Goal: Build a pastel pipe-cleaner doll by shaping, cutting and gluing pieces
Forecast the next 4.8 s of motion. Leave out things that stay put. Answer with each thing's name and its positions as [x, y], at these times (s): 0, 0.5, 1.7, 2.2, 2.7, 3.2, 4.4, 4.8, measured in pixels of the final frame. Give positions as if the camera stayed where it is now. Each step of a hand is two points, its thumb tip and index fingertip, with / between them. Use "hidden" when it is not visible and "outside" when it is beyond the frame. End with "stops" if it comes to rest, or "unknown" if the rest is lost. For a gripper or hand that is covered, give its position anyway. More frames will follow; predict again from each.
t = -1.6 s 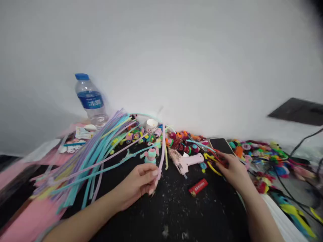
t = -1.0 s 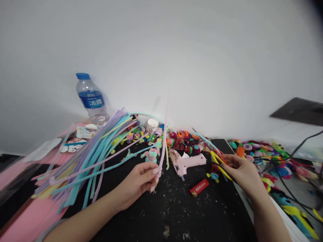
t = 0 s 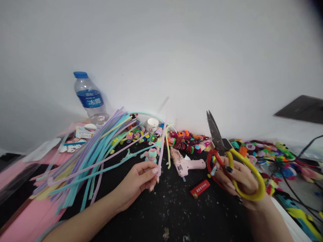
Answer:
pale pink pipe cleaner: [163, 143] [148, 137] [140, 136] [140, 136] [136, 134] [145, 141] [205, 172] [211, 174]
scissors with red and yellow handles: [225, 155] [190, 174] [178, 179] [179, 180] [179, 181] [201, 163] [208, 160] [208, 160]
short light blue pipe cleaner: [219, 150] [216, 170] [211, 173] [210, 173] [211, 175] [236, 187] [231, 169] [231, 169]
left hand: [159, 170]/[159, 175] [160, 170]/[159, 176] [158, 169]/[156, 176] [158, 170]/[156, 179] [158, 171]/[157, 180] [161, 175]/[159, 181] [168, 200]/[169, 205] [168, 190]/[167, 203]
right hand: [228, 165]/[219, 168] [189, 180]/[192, 178] [182, 188]/[182, 183] [181, 188]/[187, 186] [180, 188]/[190, 189] [198, 166]/[204, 167] [176, 181]/[178, 186] [176, 182]/[177, 184]

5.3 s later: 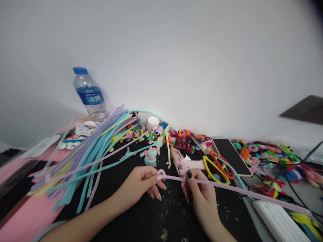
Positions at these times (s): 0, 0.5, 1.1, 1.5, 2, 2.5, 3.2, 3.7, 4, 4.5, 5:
pale pink pipe cleaner: [222, 186] [211, 185] [188, 196] [181, 180] [170, 185] [166, 189] [175, 209] [176, 190] [177, 188] [182, 179] [174, 166]
left hand: [166, 175]/[164, 185] [157, 166]/[159, 169] [162, 173]/[164, 175] [163, 177]/[166, 182] [162, 177]/[167, 179] [167, 187]/[166, 195] [179, 214]/[175, 226] [181, 189]/[178, 198] [180, 192]/[176, 200] [180, 198]/[175, 207] [179, 198]/[173, 206]
right hand: [188, 174]/[186, 185] [200, 171]/[194, 172] [189, 184]/[178, 191] [186, 184]/[179, 207] [177, 190]/[176, 214] [168, 199]/[168, 222] [179, 180]/[187, 199] [178, 164]/[179, 170] [174, 170]/[177, 180] [186, 162]/[185, 174] [171, 180]/[175, 190]

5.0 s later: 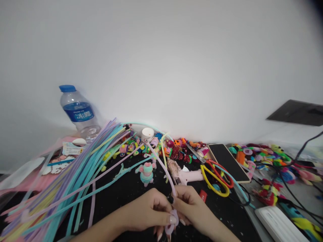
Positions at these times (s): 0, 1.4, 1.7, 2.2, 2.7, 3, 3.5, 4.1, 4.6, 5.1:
pale pink pipe cleaner: [171, 182] [185, 175] [184, 173] [185, 171] [188, 170] [189, 168] [184, 170] [185, 170] [190, 170] [190, 168]
left hand: [179, 221]/[173, 231] [173, 199]/[170, 213] [174, 202]/[172, 210] [178, 208]/[169, 208] [177, 205]/[168, 207] [176, 202]/[169, 207] [174, 198]/[171, 211] [176, 209]/[169, 218] [174, 198]/[167, 209] [174, 191]/[172, 205]
right hand: [169, 199]/[174, 209] [177, 186]/[178, 196] [174, 191]/[177, 204] [174, 190]/[176, 203] [176, 187]/[179, 202] [176, 187]/[179, 202] [173, 190]/[176, 204] [174, 190]/[178, 205] [179, 186]/[182, 206] [175, 187]/[176, 205]

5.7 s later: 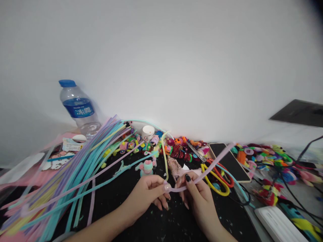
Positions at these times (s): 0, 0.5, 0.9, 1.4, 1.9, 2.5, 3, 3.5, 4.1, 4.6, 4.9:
pale pink pipe cleaner: [202, 176] [209, 184] [207, 187] [181, 187] [179, 187] [176, 191] [179, 197] [183, 216] [175, 214] [171, 208] [173, 206]
left hand: [171, 186]/[169, 194] [168, 178]/[167, 181] [168, 180]/[167, 178] [169, 187]/[170, 176] [167, 182]/[168, 176] [169, 184]/[170, 178] [174, 194]/[177, 190] [176, 207]/[181, 208] [173, 207]/[182, 212] [174, 199]/[179, 187] [176, 203]/[178, 204]
right hand: [186, 177]/[181, 186] [223, 187]/[195, 189] [213, 195]/[191, 181] [188, 179]/[194, 197] [187, 183]/[202, 198] [184, 191]/[197, 206] [184, 190]/[185, 204] [190, 186]/[185, 202] [175, 191]/[181, 204] [184, 178]/[190, 193] [192, 174]/[193, 186]

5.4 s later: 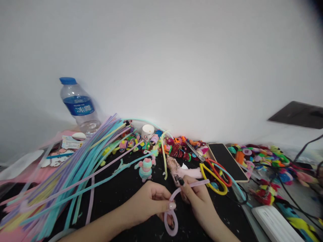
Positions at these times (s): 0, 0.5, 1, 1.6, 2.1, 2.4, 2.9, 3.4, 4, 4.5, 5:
pale pink pipe cleaner: [174, 195] [197, 199] [198, 199] [203, 195] [200, 197] [200, 194] [171, 172] [184, 165] [183, 167] [185, 170] [186, 169]
left hand: [177, 207]/[175, 210] [178, 211]/[174, 215] [178, 209]/[173, 213] [167, 180]/[175, 192] [169, 191]/[176, 193] [173, 198]/[171, 196] [174, 209]/[170, 207] [175, 196]/[172, 192] [175, 198]/[172, 195] [173, 194]/[168, 191] [171, 189]/[166, 188]
right hand: [180, 181]/[185, 195] [172, 191]/[182, 204] [176, 185]/[184, 201] [184, 180]/[185, 194] [178, 188]/[179, 194] [177, 189]/[176, 195] [170, 194]/[174, 200] [176, 182]/[176, 192] [174, 183]/[176, 196] [176, 181]/[182, 195] [177, 181]/[184, 195]

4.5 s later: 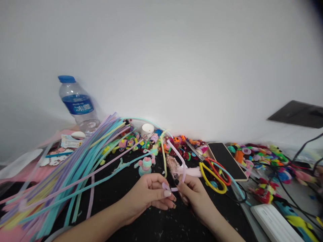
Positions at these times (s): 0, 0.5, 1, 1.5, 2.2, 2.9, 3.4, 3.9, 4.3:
pale pink pipe cleaner: [185, 169] [185, 168] [191, 167] [188, 168] [191, 171] [192, 170] [188, 170] [193, 164] [193, 177]
left hand: [173, 192]/[168, 189] [171, 188]/[166, 186] [170, 184]/[166, 184] [169, 186]/[168, 186] [168, 180]/[164, 184] [169, 183]/[165, 187] [172, 190]/[167, 191] [167, 180]/[166, 173] [163, 174]/[162, 172]
right hand: [176, 179]/[181, 193] [177, 180]/[184, 193] [179, 178]/[185, 193] [177, 179]/[182, 194] [176, 183]/[180, 201] [177, 181]/[180, 198] [182, 180]/[181, 188] [191, 170]/[186, 177] [204, 170]/[186, 177]

